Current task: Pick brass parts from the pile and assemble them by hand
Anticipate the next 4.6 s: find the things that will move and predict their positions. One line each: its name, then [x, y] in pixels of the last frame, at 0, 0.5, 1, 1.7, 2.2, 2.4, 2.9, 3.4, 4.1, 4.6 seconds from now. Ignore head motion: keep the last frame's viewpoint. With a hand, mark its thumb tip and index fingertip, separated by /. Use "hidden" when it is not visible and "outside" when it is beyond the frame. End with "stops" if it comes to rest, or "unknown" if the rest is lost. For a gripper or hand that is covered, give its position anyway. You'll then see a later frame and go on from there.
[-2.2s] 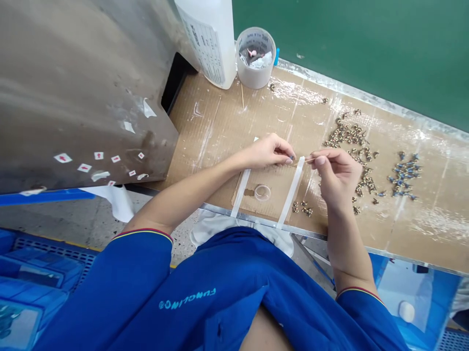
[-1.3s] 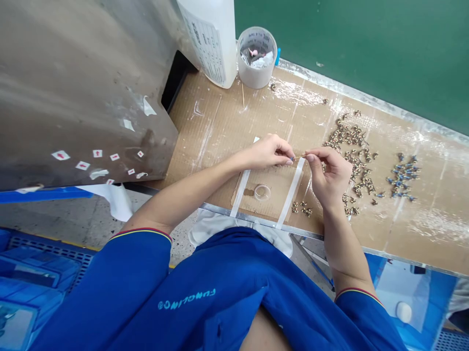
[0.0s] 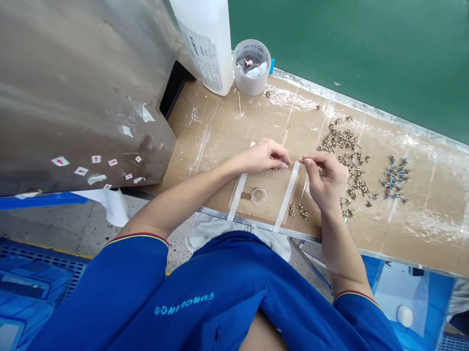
wooden toothpick: [297, 161] [257, 196] hidden hidden hidden hidden hidden hidden hidden hidden
small brass part: hidden hidden hidden [309, 159] [303, 156] [298, 157] [294, 160] stops
right hand: [307, 159]/[300, 162] [260, 198]/[253, 196] [317, 168]/[314, 167] [309, 158]/[308, 159] [301, 155]/[302, 156] [297, 156]/[299, 158] [291, 160]/[295, 162] [288, 162]/[293, 167] [288, 161]/[291, 165] [290, 157]/[291, 160]

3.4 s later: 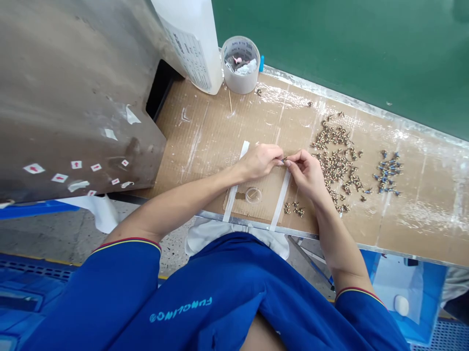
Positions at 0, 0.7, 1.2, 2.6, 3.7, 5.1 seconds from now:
left hand: [280, 161]/[275, 167] [280, 162]/[275, 166] [281, 159]/[276, 165] [281, 160]/[272, 166] [282, 151]/[277, 163] unknown
right hand: [281, 161]/[287, 165] [281, 160]/[285, 163] [283, 155]/[284, 158] [286, 157]/[279, 156] [284, 159]/[278, 159] [368, 142]/[359, 146]

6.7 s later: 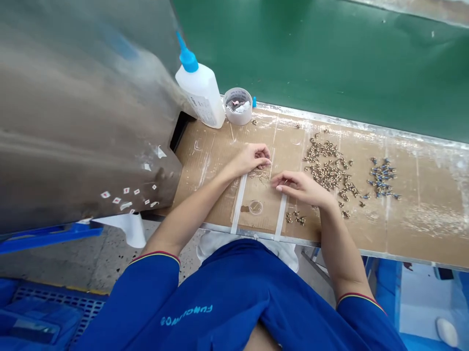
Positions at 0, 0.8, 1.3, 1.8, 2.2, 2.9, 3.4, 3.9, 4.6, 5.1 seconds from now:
wooden toothpick: hidden [257, 206] [255, 209] [257, 204] [280, 170] [278, 167] [278, 167] [277, 168] [258, 207] [257, 208]
small blue part: [270, 160] [271, 166] [273, 166] [272, 169] [274, 172] [274, 171] [274, 171] [274, 171] [273, 168] [273, 167]
left hand: [270, 163]/[268, 161] [274, 168]/[265, 169] [272, 169]/[265, 169] [271, 172]/[267, 171] [274, 175]/[266, 174] [273, 175]/[265, 175] [274, 174]/[265, 174] [274, 174]/[266, 173] stops
right hand: [275, 188]/[271, 187] [255, 205]/[255, 208] [255, 203]/[255, 212] [257, 200]/[259, 205] [286, 164]/[285, 168] [281, 163]/[283, 167] [279, 165]/[281, 169] [281, 166]/[281, 171] [257, 204]/[258, 211] [256, 205]/[257, 212]

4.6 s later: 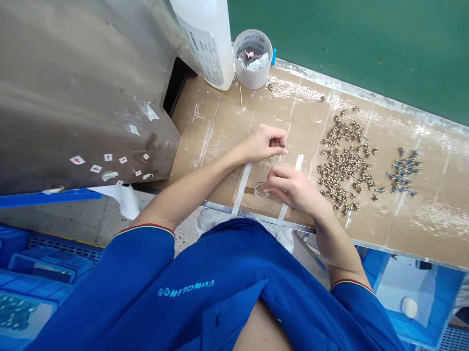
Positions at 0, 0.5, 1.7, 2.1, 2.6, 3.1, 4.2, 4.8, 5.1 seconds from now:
wooden toothpick: [264, 190] [262, 192] [291, 147] [289, 148] [290, 149] [266, 192] [293, 148] [290, 147] [289, 148]
right hand: [263, 188]/[263, 194] [263, 188]/[262, 195] [295, 146]/[294, 150] [293, 147]/[293, 152] [292, 148]/[292, 154] [269, 190]/[271, 195] [300, 144]/[300, 149] [294, 145]/[294, 152] [293, 146]/[293, 153]

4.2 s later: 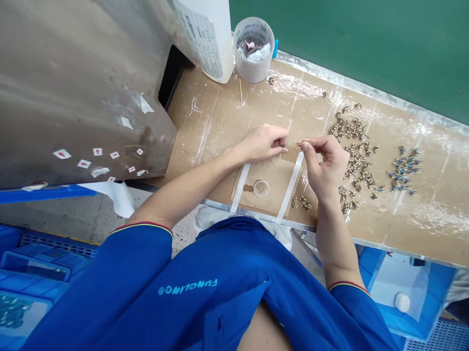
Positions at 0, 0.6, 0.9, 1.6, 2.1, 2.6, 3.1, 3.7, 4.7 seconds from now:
wooden toothpick: [295, 145] [291, 144] [290, 145] [294, 143] [267, 190] hidden hidden hidden hidden
small brass part: hidden hidden hidden hidden hidden hidden [316, 147] [294, 143] [289, 148]
right hand: [302, 141]/[301, 146] [295, 142]/[295, 149] [294, 143]/[294, 150] [299, 139]/[299, 145] [271, 188]/[270, 192] [331, 148]/[327, 147] [316, 148]/[317, 152] [293, 142]/[294, 143] [286, 149]/[288, 151]

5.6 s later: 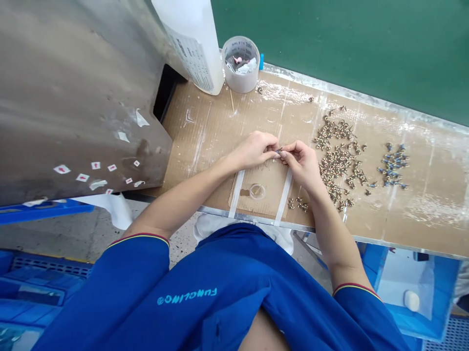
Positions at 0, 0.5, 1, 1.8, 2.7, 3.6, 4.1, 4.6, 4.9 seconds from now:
right hand: [276, 151]/[281, 155] [280, 146]/[284, 149] [278, 148]/[282, 153] [275, 155]/[283, 157] [283, 149]/[284, 151] [285, 146]/[286, 149] [276, 151]/[284, 155] [276, 149]/[282, 152] [284, 142]/[283, 145]

